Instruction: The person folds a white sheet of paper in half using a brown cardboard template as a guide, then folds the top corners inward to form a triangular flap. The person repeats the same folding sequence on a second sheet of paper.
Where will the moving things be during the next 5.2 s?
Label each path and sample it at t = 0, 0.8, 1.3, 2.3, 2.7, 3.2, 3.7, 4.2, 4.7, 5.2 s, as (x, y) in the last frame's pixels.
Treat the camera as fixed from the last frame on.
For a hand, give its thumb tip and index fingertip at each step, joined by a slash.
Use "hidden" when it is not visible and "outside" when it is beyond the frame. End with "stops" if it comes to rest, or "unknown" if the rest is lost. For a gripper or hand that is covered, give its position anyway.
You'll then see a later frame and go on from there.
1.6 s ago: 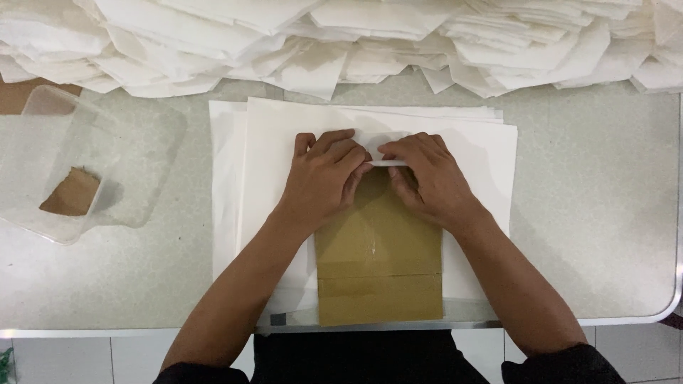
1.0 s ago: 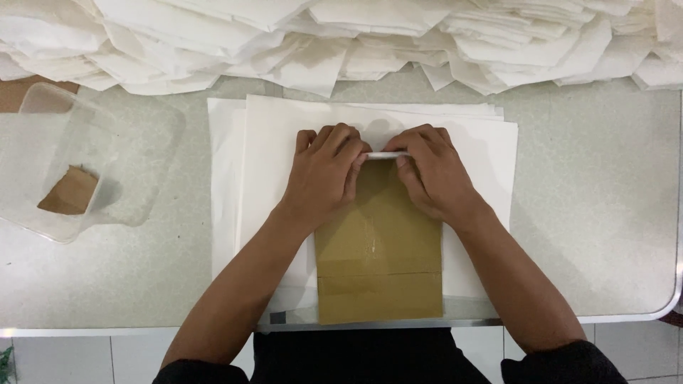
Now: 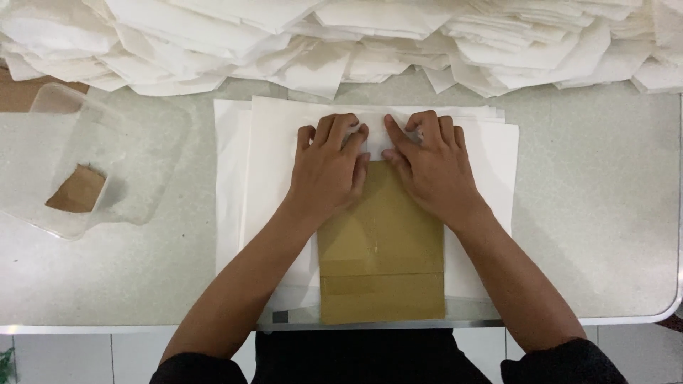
brown cardboard folding template: (382, 243) (382, 243) (376, 240) (370, 233) (363, 205) (384, 152) (397, 224) (398, 253) stops
white paper sheet with folded corners: (376, 144) (377, 143) (377, 146) (373, 144) (359, 107) (300, 84) (222, 65) (336, 181) (373, 168) (367, 142)
left hand: (362, 155)/(364, 135) (371, 143)/(356, 132) (365, 130)/(366, 135) (353, 135)/(340, 141) (339, 90)/(321, 103) (289, 76)/(256, 104) outside/(34, 4) (349, 125)/(318, 140) outside unknown
right hand: (388, 149)/(389, 127) (382, 157)/(394, 101) (390, 134)/(397, 138) (390, 119)/(387, 131) (384, 100)/(394, 79) (484, 106)/(489, 142) (468, 181)/(466, 181) (520, 147)/(468, 105) (425, 128)/(429, 111) (422, 93)/(424, 80)

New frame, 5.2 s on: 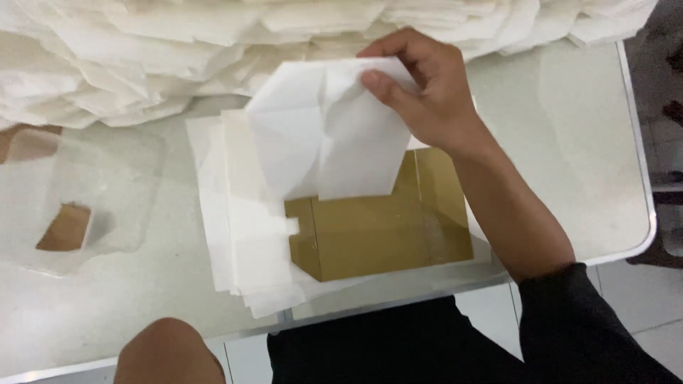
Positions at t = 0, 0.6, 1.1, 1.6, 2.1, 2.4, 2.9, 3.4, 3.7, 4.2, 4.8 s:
brown cardboard folding template: (380, 224) (380, 224) (380, 224) (380, 224) (380, 224) (389, 219) (370, 185) (335, 179) (336, 167) (354, 175) (341, 148)
white paper sheet with folded corners: (331, 128) (333, 137) (368, 83) hidden hidden hidden hidden hidden hidden hidden hidden
right hand: (370, 74)/(371, 63) (396, 96)/(403, 86) (432, 57)/(431, 39) unknown

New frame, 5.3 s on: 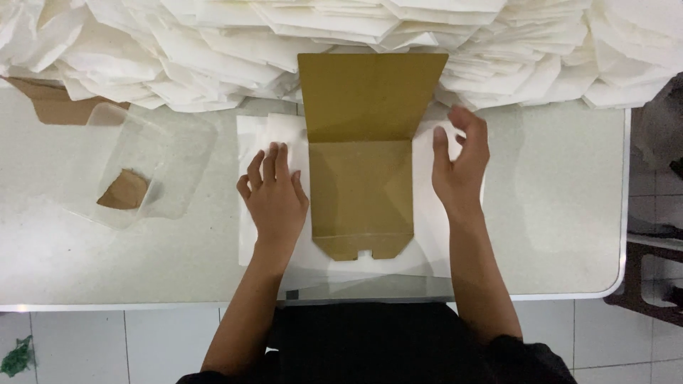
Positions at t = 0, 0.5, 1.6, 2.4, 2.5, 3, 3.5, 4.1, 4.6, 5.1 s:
brown cardboard folding template: (363, 158) (363, 158) (371, 160) (361, 159) (353, 157) (375, 157) stops
white paper sheet: (429, 208) (429, 208) (433, 213) (437, 209) (429, 208) (443, 212) (447, 209) (445, 229) (438, 220) (441, 213)
left hand: (294, 172)/(286, 149) (313, 165)/(292, 132) (331, 116)/(332, 107) (307, 122)/(306, 109) (294, 124)/(294, 109) (324, 119)/(321, 103) (341, 112)/(342, 109) (317, 115)/(313, 93) (327, 118)/(327, 103) (339, 113)/(341, 109)
right hand: (438, 129)/(454, 108) (435, 169)/(448, 145) (435, 189)/(463, 155) (443, 193)/(447, 165) (437, 191)/(438, 164) (461, 177)/(495, 149) (454, 182)/(484, 153) (432, 192)/(436, 169) (432, 193)/(443, 177) (455, 190)/(459, 175)

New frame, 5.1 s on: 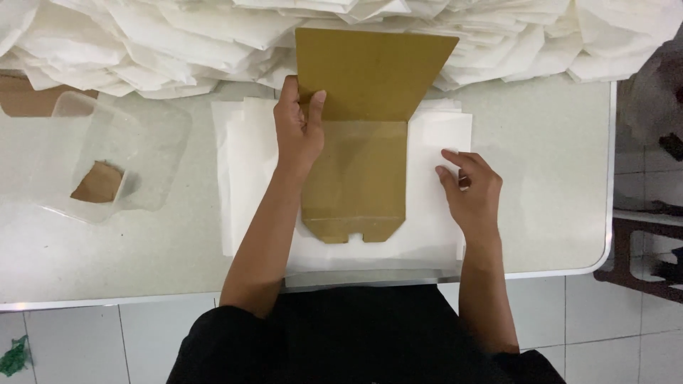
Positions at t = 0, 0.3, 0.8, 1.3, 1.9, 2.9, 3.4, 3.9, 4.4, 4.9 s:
brown cardboard folding template: (360, 133) (356, 131) (352, 121) (352, 122) (350, 115) (345, 113) stops
white paper sheet: (424, 192) (423, 190) (383, 196) (380, 196) (371, 196) stops
left hand: (315, 91)/(318, 88) (309, 88)/(311, 81) (309, 91)/(310, 83) (309, 91)/(311, 81) (307, 95)/(309, 86) (337, 149)/(335, 127) (348, 161)/(353, 149) stops
right hand: (439, 169)/(442, 153) (441, 166)/(445, 148) (361, 183)/(370, 160) (356, 190)/(367, 164) (341, 192)/(341, 162) (350, 190)/(343, 158) (398, 143)/(401, 145) (401, 140)/(403, 143) (402, 133)/(403, 136) (404, 202)/(405, 206)

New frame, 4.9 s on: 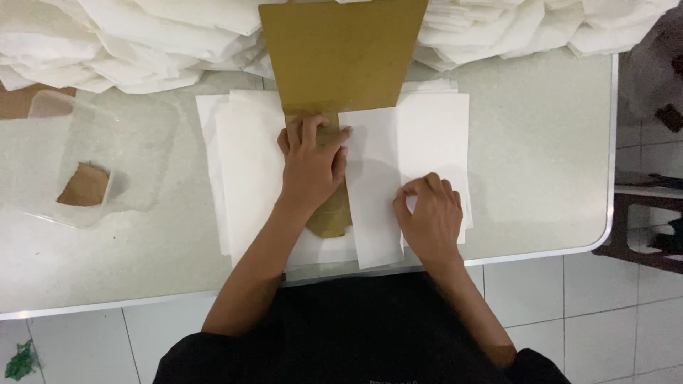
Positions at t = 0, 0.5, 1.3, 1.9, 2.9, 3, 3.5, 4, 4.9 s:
left hand: (342, 149)/(347, 135) (341, 150)/(347, 136) (342, 149)/(348, 135) (340, 147)/(345, 133) (280, 163)/(257, 126) (281, 168)/(239, 132) (295, 190)/(281, 155) (285, 181)/(226, 167) (289, 191)/(245, 173)
right hand: (405, 191)/(405, 195) (399, 117)/(402, 120) (401, 154)/(405, 158) (372, 125)/(379, 120) (362, 130)/(371, 117) stops

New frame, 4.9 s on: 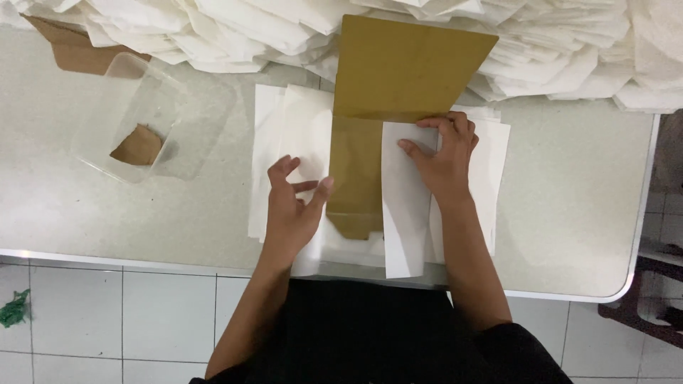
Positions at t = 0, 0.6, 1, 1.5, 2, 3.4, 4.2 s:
left hand: (333, 182)/(291, 160) (349, 163)/(307, 142) (353, 164)/(306, 134) (328, 150)/(303, 142) (316, 141)/(313, 150) (352, 153)/(339, 153) (297, 178)/(272, 153)

